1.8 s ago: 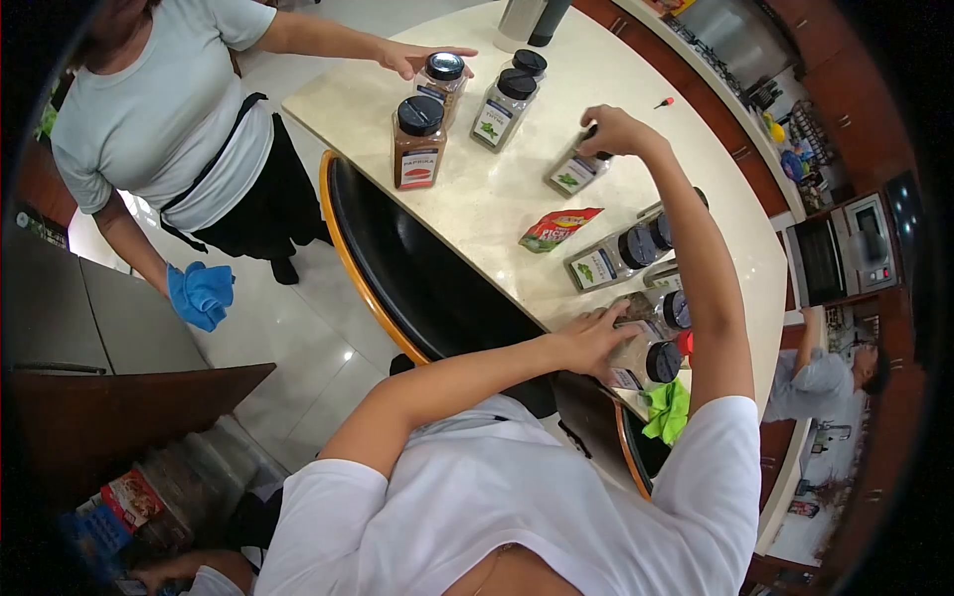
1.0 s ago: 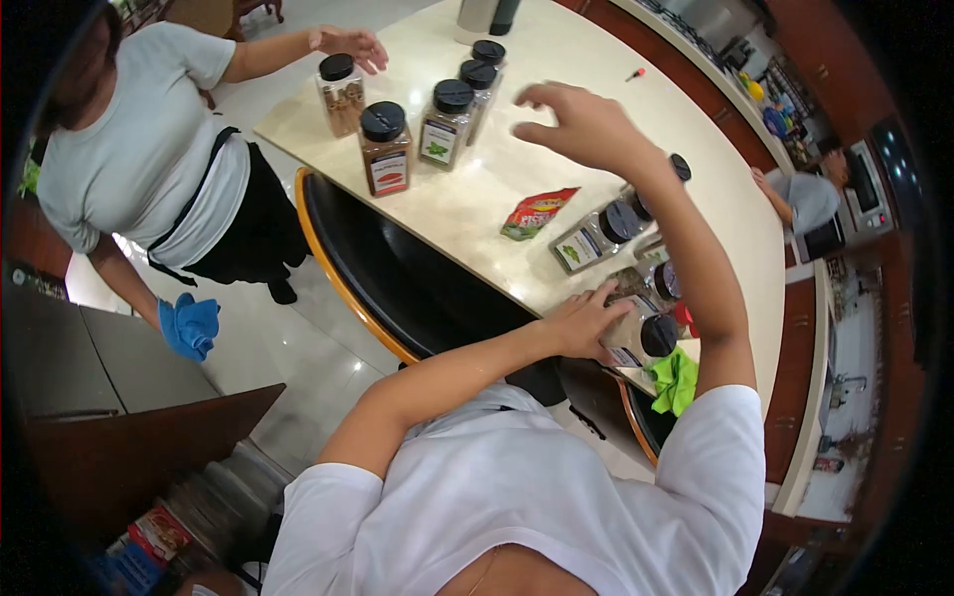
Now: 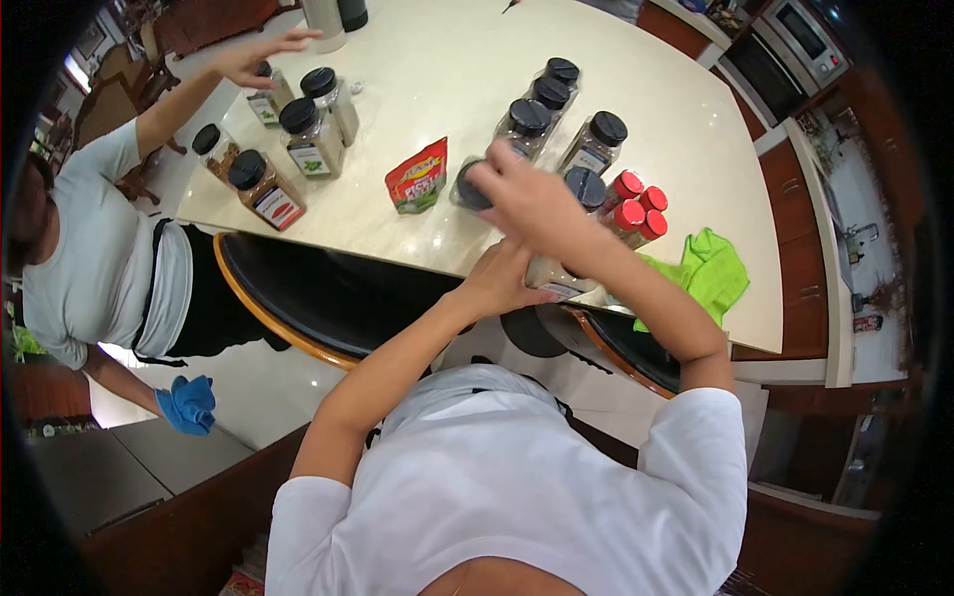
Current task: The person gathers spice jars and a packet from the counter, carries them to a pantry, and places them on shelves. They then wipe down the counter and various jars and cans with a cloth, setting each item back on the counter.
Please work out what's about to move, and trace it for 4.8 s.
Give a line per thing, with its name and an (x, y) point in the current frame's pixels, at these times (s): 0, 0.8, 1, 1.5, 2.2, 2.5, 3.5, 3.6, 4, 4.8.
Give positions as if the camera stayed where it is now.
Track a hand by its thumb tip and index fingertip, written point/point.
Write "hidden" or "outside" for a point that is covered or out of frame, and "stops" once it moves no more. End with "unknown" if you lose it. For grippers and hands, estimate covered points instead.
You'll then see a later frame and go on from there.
white pepper jar with black lid: (560, 274) (570, 259) (570, 259) (572, 259) (572, 257) (568, 256) (527, 241) (525, 248) (516, 257) (570, 318)
green-label herb jar with black flip lid: (578, 197) (578, 197) (578, 197) (578, 197) (578, 197) (578, 197) (578, 197) (578, 197) (578, 197) (530, 236)
dark herb jar with black lid: (593, 148) (593, 148) (593, 148) (593, 148) (593, 148) (593, 148) (593, 148) (593, 148) (572, 152) (564, 136)
green-label herb jar with black lid: (475, 185) (488, 167) stops
left hand: (551, 295)/(549, 231) (555, 290)/(550, 220) (559, 294)/(554, 226) (559, 291)/(556, 222) (559, 289)/(561, 220) (556, 289)/(557, 221) (525, 279)/(520, 243) (525, 282)/(521, 244) (518, 291)/(516, 245) (558, 356)/(531, 288)
right hand: (489, 210)/(482, 174) (535, 112)/(535, 66) (567, 102)/(551, 63) (580, 87)/(557, 54) (558, 57)/(560, 33) (585, 68)/(592, 45) (587, 220)/(591, 160) (590, 226)/(587, 169) (584, 167)/(591, 110) (545, 174)/(578, 98)

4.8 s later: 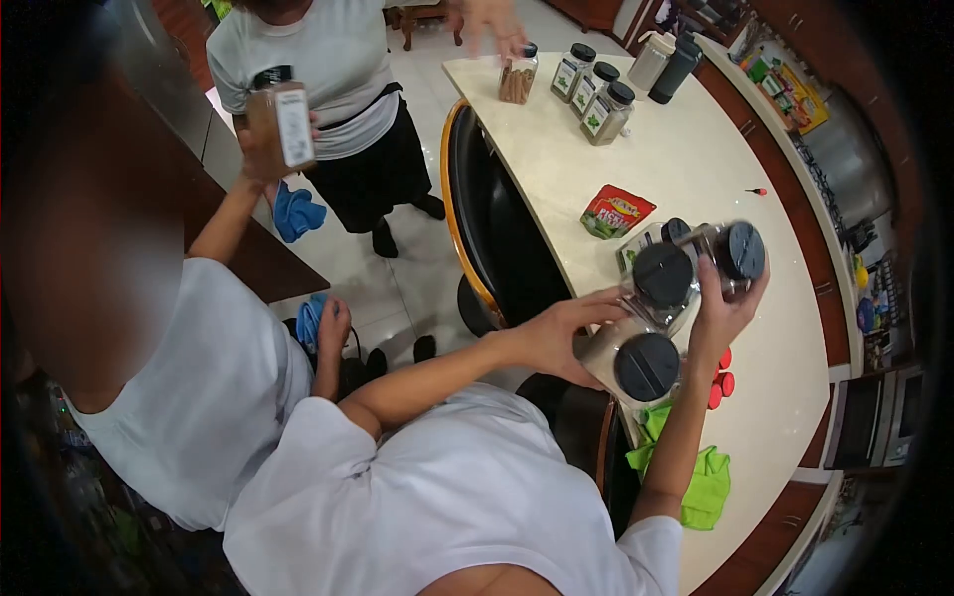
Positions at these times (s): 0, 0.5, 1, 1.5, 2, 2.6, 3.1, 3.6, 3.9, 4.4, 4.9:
white pepper jar with black lid: (629, 362) (379, 278) (198, 336) (170, 364) (133, 396) (131, 403) (135, 399) (134, 398) (137, 398) (139, 371) (144, 366)
green-label herb jar with black flip lid: (659, 288) (407, 201) (196, 276) (145, 321) (115, 353) (109, 360) (111, 360) (105, 370) (110, 367) (104, 339) (110, 330)
dark herb jar with black lid: (724, 259) (471, 146) (209, 199) (144, 275) (110, 321) (105, 332) (105, 328) (109, 325) (101, 314) hidden hidden
left hand: (593, 382)/(629, 316) (370, 348)/(393, 264) (199, 356)/(205, 288) (186, 404)/(171, 353) (155, 419)/(139, 386) (150, 424)/(133, 396) (153, 420)/(139, 390) (150, 415)/(136, 381) (154, 415)/(143, 386) (156, 389)/(142, 362) (162, 387)/(147, 359)
right hand: (704, 254)/(751, 239) (435, 141)/(497, 114) (188, 207)/(226, 152) (125, 270)/(127, 238) (91, 315)/(91, 298) (88, 328)/(85, 316) (85, 313)/(85, 298) (86, 301)/(95, 283) (90, 293)/(95, 267) (121, 330)/(119, 321) (137, 333)/(126, 307)

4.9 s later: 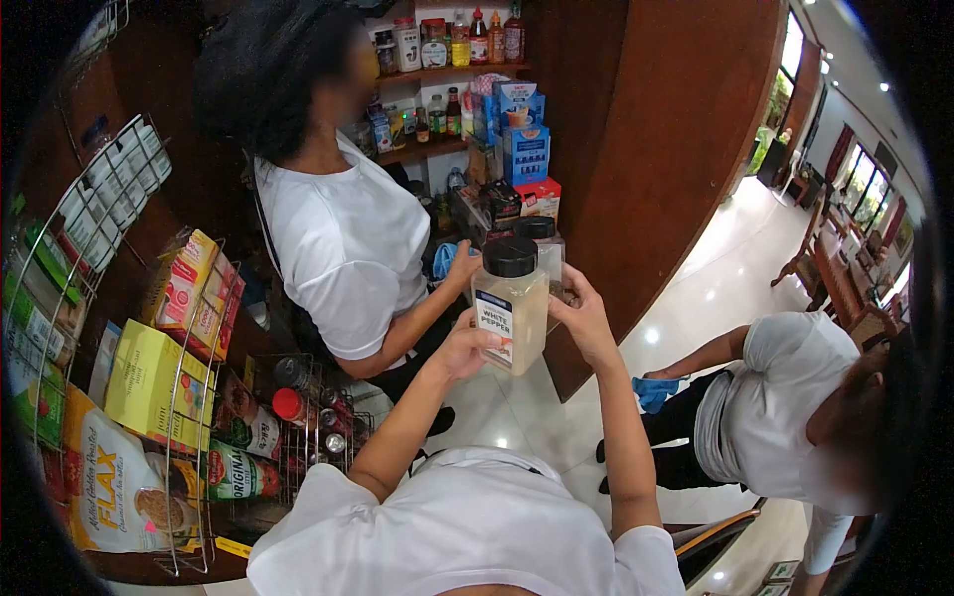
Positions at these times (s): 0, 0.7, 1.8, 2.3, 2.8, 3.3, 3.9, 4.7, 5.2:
white pepper jar with black lid: (510, 305) (466, 248) (452, 218) (473, 205) hidden hidden hidden hidden hidden
green-label herb jar with black flip lid: (543, 259) (537, 216) (498, 202) hidden hidden hidden hidden hidden hidden
parsley jar with black lid: outside outside outside outside outside outside outside (712, 588) (577, 325)
dried herb jar with black lid: outside outside outside outside outside outside outside (700, 551) (510, 315)
left hand: (495, 336)/(516, 305) (461, 268)/(471, 249) (463, 228)/(433, 207) (476, 219)/(450, 201) (676, 394)/(696, 366) outside outside (691, 561)/(718, 547) (513, 309)/(536, 298)
right hand: (542, 294)/(557, 261) (563, 223)/(562, 210) (508, 233)/(523, 211) (544, 319)/(538, 313) (647, 532)/(658, 521) unknown

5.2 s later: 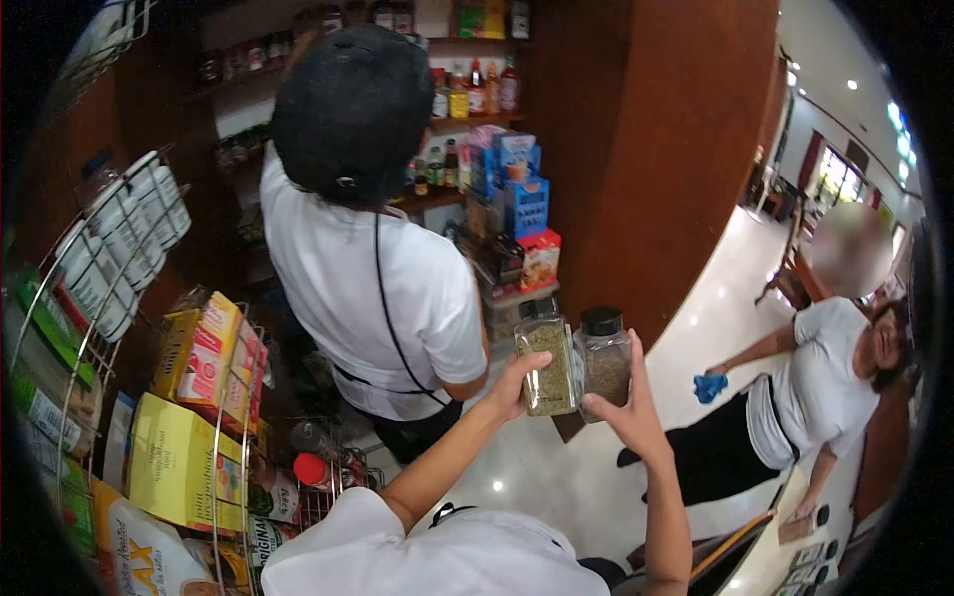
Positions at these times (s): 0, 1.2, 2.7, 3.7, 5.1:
parsley jar with black lid: (604, 362) (557, 252) hidden hidden hidden
dried herb jar with black lid: (546, 359) (509, 259) hidden hidden hidden
left hand: (549, 354)/(565, 341) (497, 242)/(492, 241) (676, 368)/(679, 344) (711, 589)/(736, 577) unknown
right hand: (585, 396)/(635, 329) (569, 254)/(579, 233) unknown

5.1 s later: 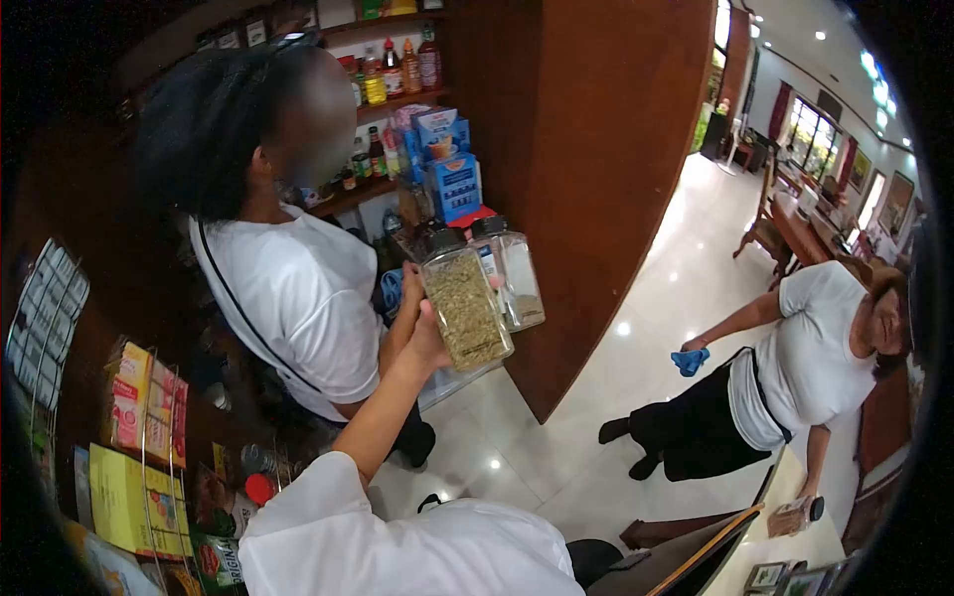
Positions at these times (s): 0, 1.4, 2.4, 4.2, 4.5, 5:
basil jar with black lid: hidden (565, 300) (442, 241) hidden hidden hidden
green-label herb jar with black lid: hidden (410, 268) (330, 138) hidden hidden hidden
parsley jar with black lid: hidden (389, 314) (382, 299) (451, 333) (599, 362) (613, 347)

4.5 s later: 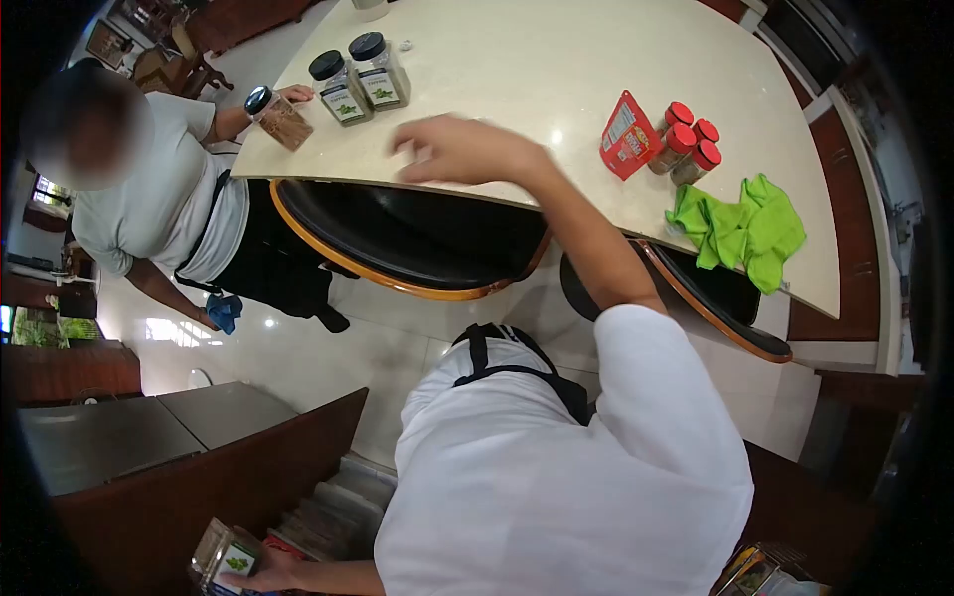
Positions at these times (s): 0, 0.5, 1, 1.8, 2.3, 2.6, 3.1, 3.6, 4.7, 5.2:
thyme jar with black lid: (379, 72) (379, 72) (375, 69) hidden hidden (134, 348) (174, 568) outside outside outside
parsley jar with black lid: (227, 559) (220, 549) outside outside outside outside outside outside hidden hidden
green-label herb jar with black lid: (341, 89) (341, 89) (341, 89) hidden hidden (127, 346) outside outside outside outside
left hand: (222, 571)/(211, 555) (217, 560)/(210, 545) outside outside unknown
right hand: (407, 173)/(406, 143) (422, 96)/(432, 42) (358, 87)/(387, 46) (311, 138)/(319, 90) unknown

